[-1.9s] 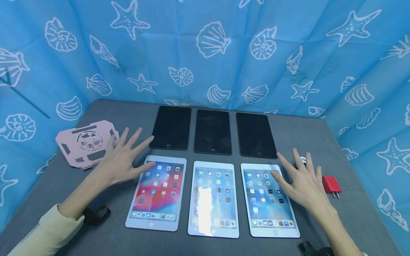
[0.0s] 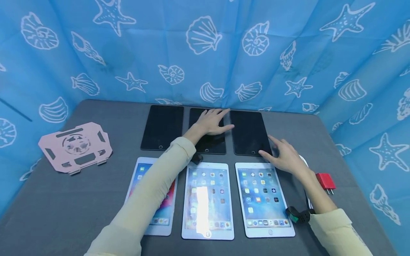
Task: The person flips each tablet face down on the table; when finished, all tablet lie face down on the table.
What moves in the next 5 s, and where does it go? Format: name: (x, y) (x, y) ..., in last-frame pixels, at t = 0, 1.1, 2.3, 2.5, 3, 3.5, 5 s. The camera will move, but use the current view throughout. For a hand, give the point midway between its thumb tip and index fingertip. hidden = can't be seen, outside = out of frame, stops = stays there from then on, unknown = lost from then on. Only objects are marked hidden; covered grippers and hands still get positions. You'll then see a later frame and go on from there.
space gray tablet: (250, 133) (250, 133) (255, 129) (257, 128) (257, 127) (251, 127) (246, 133)
left hand: (235, 117) (240, 121) (242, 122) (245, 123) (258, 110) (257, 100) (236, 119)
right hand: (269, 144) (269, 149) (272, 140) (273, 137) (268, 135) (258, 139) (256, 149)

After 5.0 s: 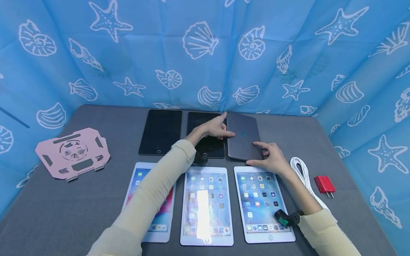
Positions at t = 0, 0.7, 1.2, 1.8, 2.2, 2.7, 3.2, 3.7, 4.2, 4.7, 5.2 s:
left hand: (234, 122) (237, 125) (237, 127) (238, 128) (241, 127) (213, 114) (198, 115) (198, 122) stops
right hand: (254, 152) (259, 153) (262, 154) (262, 154) (258, 153) (244, 146) (225, 142) (220, 148) (221, 147) (223, 147) (221, 142)

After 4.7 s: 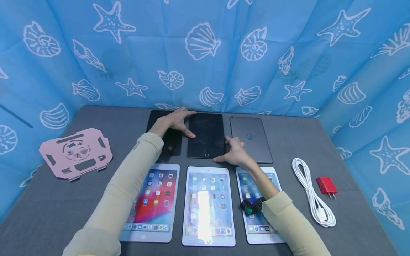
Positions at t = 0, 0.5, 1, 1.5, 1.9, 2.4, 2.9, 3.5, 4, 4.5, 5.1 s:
space gray tablet: (206, 135) (207, 133) (210, 133) (218, 130) (222, 130) (218, 129) (217, 129) (211, 130) (206, 134) stops
left hand: (200, 124) (199, 123) (203, 124) (212, 125) (220, 127) (218, 104) (221, 101) (214, 103) (207, 110) (203, 114) (202, 119)
right hand: (224, 147) (223, 142) (226, 141) (230, 136) (230, 135) (223, 136) (221, 140) (218, 150) (217, 150) (215, 153) (221, 152)

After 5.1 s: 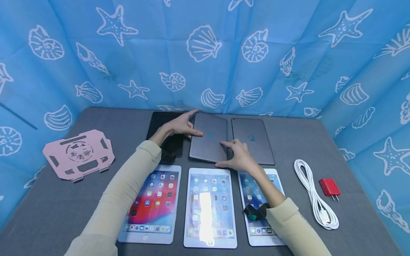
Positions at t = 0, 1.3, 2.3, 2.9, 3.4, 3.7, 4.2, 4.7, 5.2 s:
left hand: (203, 120) (203, 124) (204, 125) (190, 118) (165, 116) (164, 117) (163, 118) (163, 121) (163, 122)
right hand: (222, 153) (224, 152) (223, 152) (206, 145) (189, 140) (181, 141) (178, 147) (180, 148) (182, 146)

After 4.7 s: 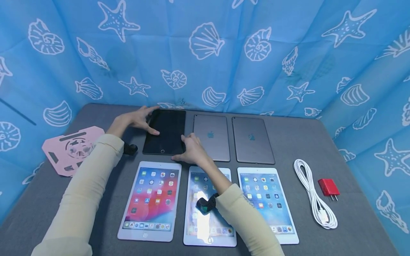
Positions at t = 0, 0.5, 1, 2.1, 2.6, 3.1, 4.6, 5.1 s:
space gray tablet: (165, 132) (164, 131) (165, 132) (170, 129) (173, 128) (173, 126) (158, 123) (156, 126)
left hand: (163, 119) (163, 120) (164, 120) (168, 120) (172, 120) (174, 121) (161, 96) (157, 97)
right hand: (181, 146) (183, 145) (182, 144) (187, 135) (187, 131) (181, 129) (163, 143) (162, 146)

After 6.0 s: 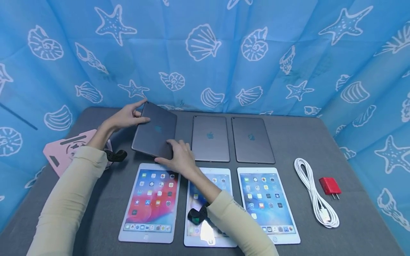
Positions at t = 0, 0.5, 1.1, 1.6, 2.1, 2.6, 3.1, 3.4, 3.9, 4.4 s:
space gray tablet: (155, 131) (161, 133) (166, 135) stops
left hand: (153, 107) (158, 113) (161, 117) (164, 118) (165, 118) (165, 119) (165, 120) (170, 122) (199, 143) (228, 160)
right hand: (165, 150) (171, 150) (176, 149) (178, 149) (178, 150) (178, 149) (180, 150) (186, 152) (206, 166) (245, 188)

